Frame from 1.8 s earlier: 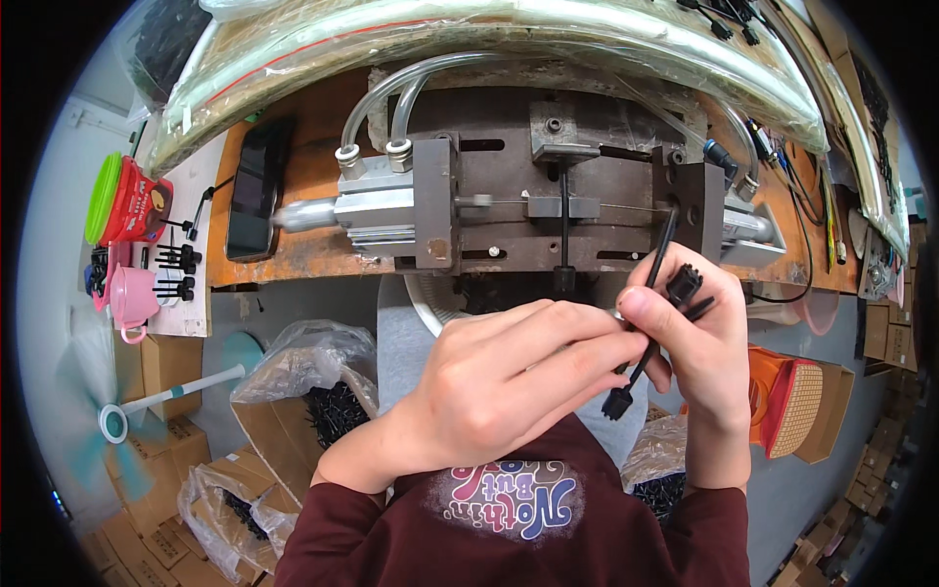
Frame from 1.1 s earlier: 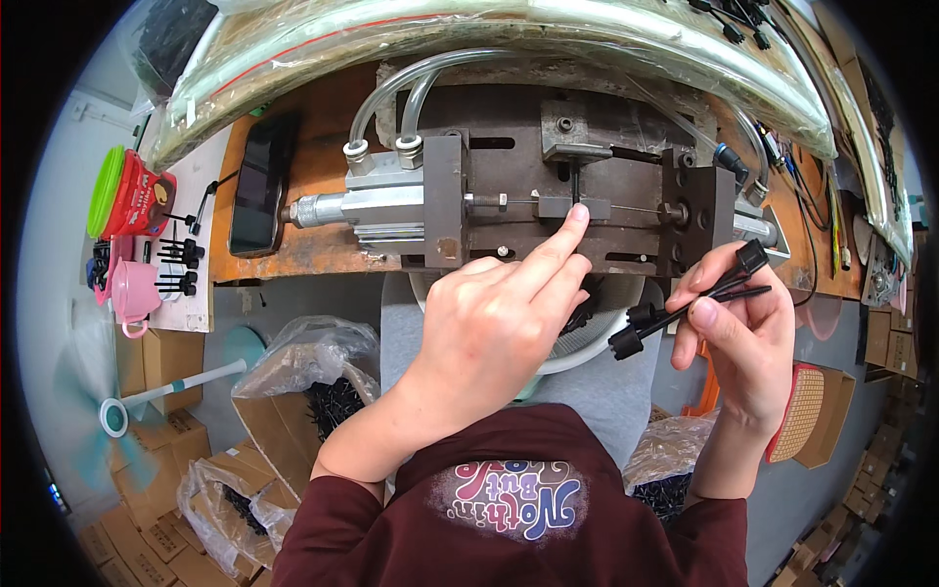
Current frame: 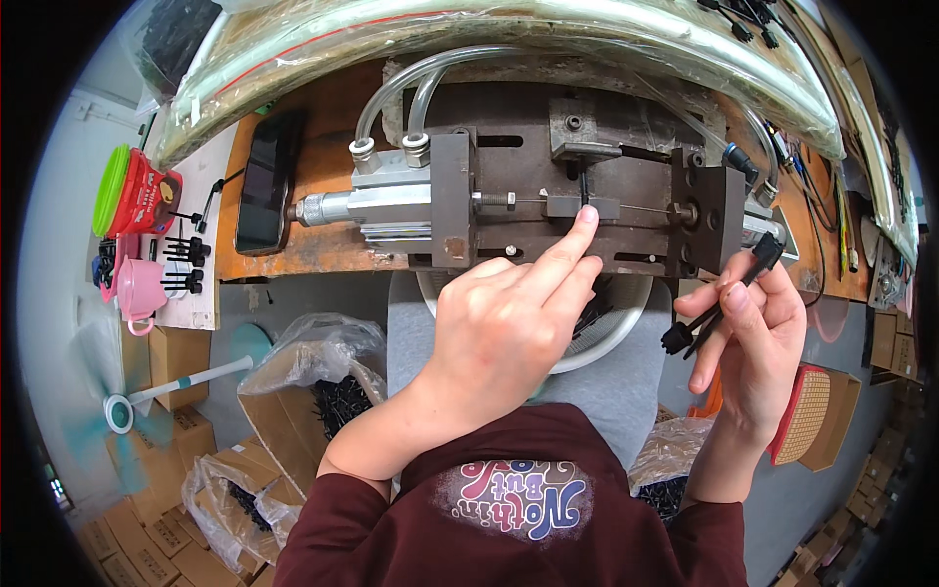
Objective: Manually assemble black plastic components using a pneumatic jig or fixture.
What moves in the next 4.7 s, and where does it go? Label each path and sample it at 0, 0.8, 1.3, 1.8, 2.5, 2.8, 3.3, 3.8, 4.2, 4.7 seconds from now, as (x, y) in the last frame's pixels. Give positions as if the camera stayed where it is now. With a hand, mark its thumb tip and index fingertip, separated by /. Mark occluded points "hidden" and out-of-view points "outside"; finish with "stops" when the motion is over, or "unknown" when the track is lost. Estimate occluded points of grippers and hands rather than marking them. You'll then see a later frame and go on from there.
bunch of black plastic stems: (722, 301) (744, 278) (674, 276) (584, 230) hidden hidden hidden hidden hidden hidden
black plastic stem: hidden hidden hidden hidden hidden hidden hidden (692, 33) (704, 10) (551, 266)
left hand: (577, 301)/(589, 266) (574, 306)/(587, 276) (573, 306)/(581, 277) (556, 410)/(567, 369) (529, 407)/(531, 378) (492, 404)/(491, 376) (506, 412)/(499, 384) (531, 413)/(531, 370) (548, 400)/(558, 362) (544, 336)/(561, 281)
right hand: (730, 281)/(722, 273) (820, 299)/(725, 225) (638, 345)/(671, 307) (589, 298)/(597, 277) outside outside outside outside (715, 30)/(722, 21) (650, 83)/(649, 17)

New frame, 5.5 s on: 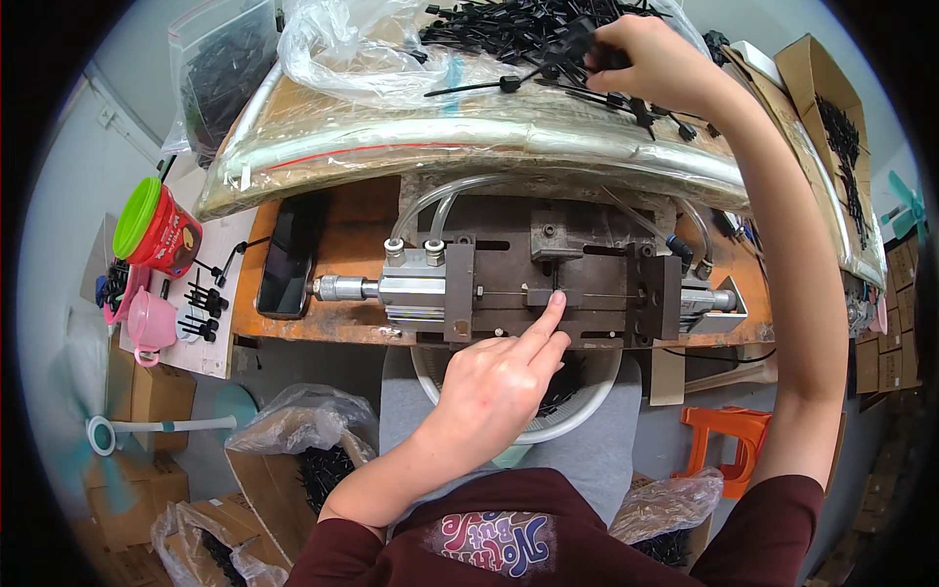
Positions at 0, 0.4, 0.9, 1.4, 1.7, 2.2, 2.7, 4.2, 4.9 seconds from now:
black plastic stem: (558, 301) (556, 301) (541, 449) hidden hidden hidden hidden hidden hidden
bunch of black plastic stems: (580, 51) (681, 48) (636, 290) (684, 290) (681, 316) (652, 339) (621, 344) (635, 409) (615, 407)
black plastic stem: hidden hidden (592, 328) (544, 319) (555, 311) (554, 308) hidden hidden hidden
black plastic stem: hidden hidden hidden hidden hidden hidden hidden (585, 331) (553, 316)
left hand: (550, 368)/(555, 346) (545, 368)/(551, 347) (560, 395)/(573, 345) (548, 391)/(548, 363) (549, 366)/(553, 344) (602, 390)/(629, 362) (583, 382)/(599, 356) (568, 419)/(578, 383) (586, 453)/(600, 389)
right hand: (589, 81)/(597, 64) (654, 41)/(652, 43) (600, 289)/(594, 288) (695, 272)/(682, 259) (695, 303)/(682, 284) (635, 331)/(628, 301) (617, 350)/(603, 306) (627, 352)/(629, 325) (627, 362)/(630, 335)

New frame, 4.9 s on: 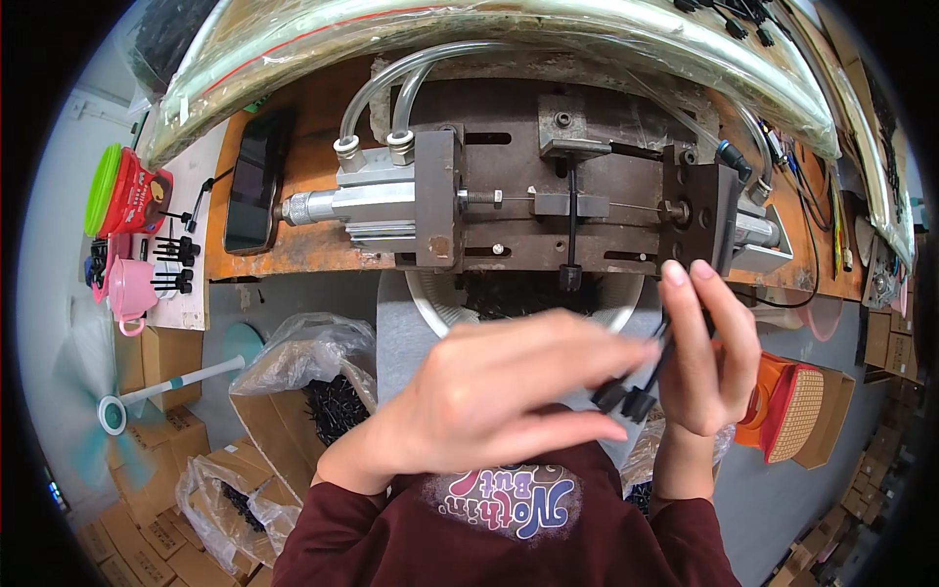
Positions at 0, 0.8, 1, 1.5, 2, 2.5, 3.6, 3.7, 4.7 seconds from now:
bunch of black plastic stems: (648, 360) (702, 347) (704, 270) (753, 273) (648, 257) (573, 217) hidden hidden hidden
black plastic stem: outside outside outside outside outside outside (573, 215) (578, 216) hidden
left hand: (607, 419)/(634, 339) (577, 306)/(578, 264) (618, 423)/(640, 367) (571, 301)/(573, 269) (589, 184)/(584, 120) outside (558, 318)/(566, 286) (561, 318)/(569, 288) (564, 320)/(570, 294)
right hand: (665, 299)/(676, 268) (699, 289)/(719, 276) (668, 304)/(681, 276) (737, 312)/(768, 235) (630, 321)/(645, 290) (586, 298)/(583, 272) outside outside outside

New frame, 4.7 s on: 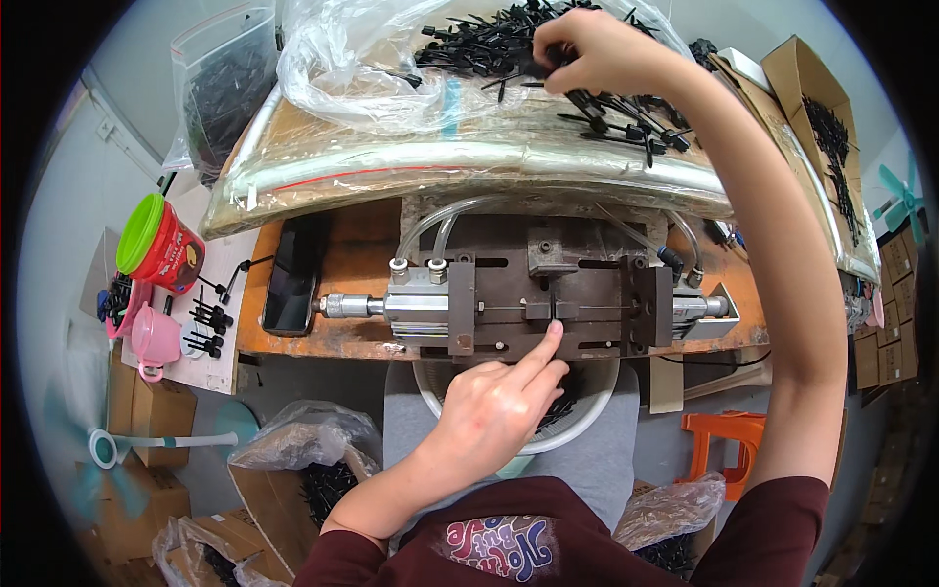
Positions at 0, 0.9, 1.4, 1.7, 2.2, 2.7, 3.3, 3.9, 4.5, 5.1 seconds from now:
bunch of black plastic stems: (565, 70) (627, 85) (627, 216) (649, 279) (656, 332) (631, 360) (670, 353) (656, 372) (664, 337) (659, 337)
black plastic stem: hidden hidden (585, 240) (547, 324) (555, 320) hidden hidden hidden hidden hidden
black plastic stem: hidden hidden hidden hidden hidden (607, 354) (552, 323) (557, 368) hidden hidden
black plastic stem: hidden hidden hidden hidden hidden hidden hidden (593, 404) (551, 321) (551, 328)
left hand: (549, 396)/(553, 375) (554, 260)/(551, 196) (565, 309)/(592, 273) (539, 400)/(548, 368) (549, 380)/(550, 357) (575, 426)/(594, 397) (552, 379)/(554, 355) (575, 458)/(581, 413) (549, 385)/(554, 361) (582, 402)/(584, 371)
right hand: (558, 87)/(560, 68) (631, 61)/(630, 66) (647, 193)/(626, 193) (674, 256)/(659, 252) (681, 311)/(671, 303) (630, 341)/(623, 335) (689, 341)/(684, 332) (685, 338)/(673, 331) (675, 349)/(671, 320) (672, 355)/(671, 326)

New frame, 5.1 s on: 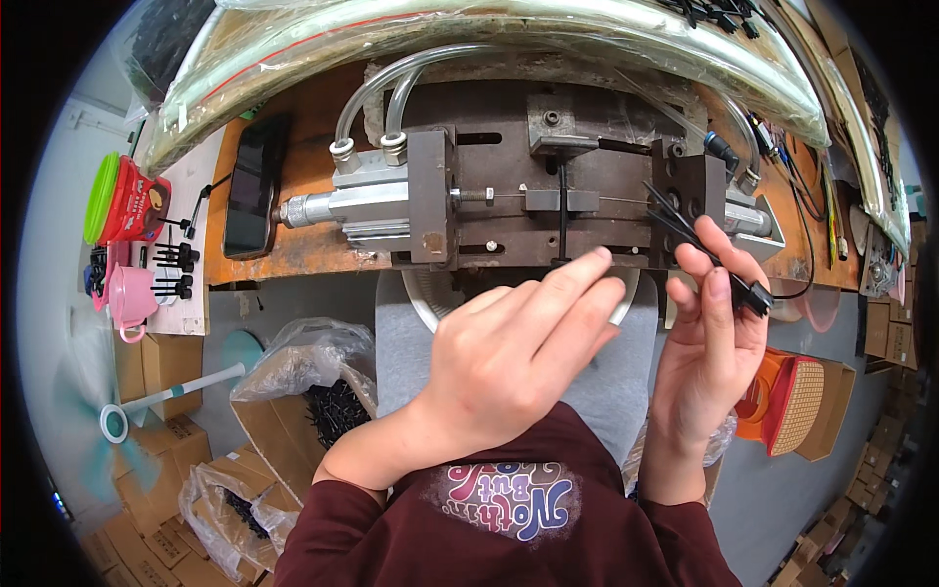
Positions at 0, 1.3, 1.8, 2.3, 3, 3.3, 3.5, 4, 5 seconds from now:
bunch of black plastic stems: (709, 252) (730, 270) (602, 235) (570, 226) hidden hidden hidden hidden hidden
black plastic stem: hidden hidden hidden hidden (579, 295) (566, 334) (550, 354) (540, 381) (537, 395)
left hand: (602, 328)/(607, 287) (564, 271)/(560, 263) (541, 377)/(546, 344) (504, 387)/(505, 372) (504, 349)/(503, 315) (515, 319)/(521, 309) (510, 318)/(524, 318) (507, 328)/(525, 329) (509, 337)/(526, 340)
right hand: (724, 280)/(725, 240) (712, 284)/(746, 246) (604, 296)/(606, 264) (582, 280)/(582, 258) (575, 301)/(578, 282) (571, 351)/(572, 325) (566, 378)/(567, 353) (546, 431)/(544, 404) (538, 453)/(534, 425)

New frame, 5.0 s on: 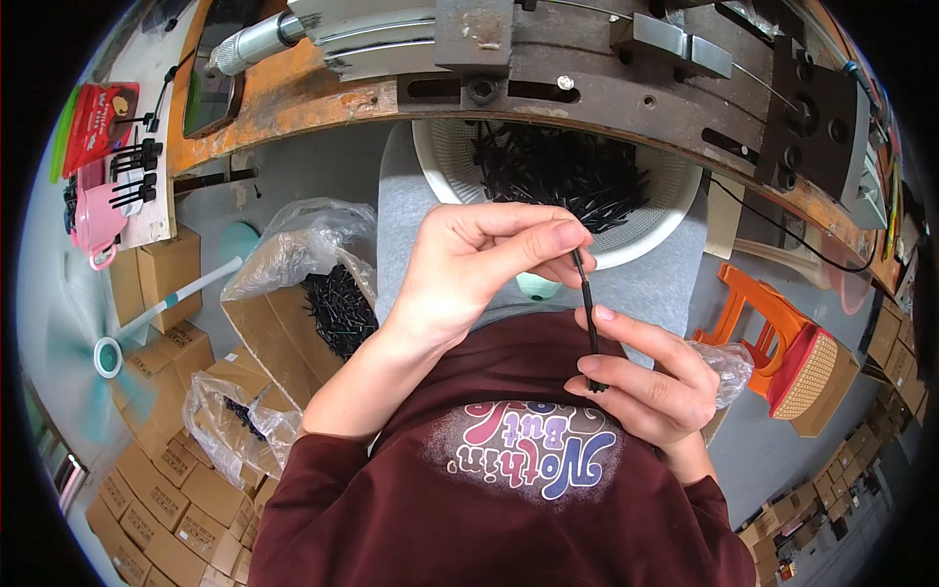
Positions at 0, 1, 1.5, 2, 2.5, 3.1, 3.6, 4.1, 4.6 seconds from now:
black plastic stem: (588, 316) (681, 87) (667, 75) hidden hidden hidden hidden hidden hidden
black plastic stem: hidden hidden hidden hidden outside (672, 70) (695, 63) hidden hidden
black plastic stem: hidden hidden hidden hidden hidden hidden hidden (715, 125) (673, 74)
left hand: (561, 229)/(583, 236) (594, 306)/(610, 255) unknown
right hand: (574, 388)/(579, 355) (672, 184)/(684, 147) (659, 176)/(666, 133) unknown

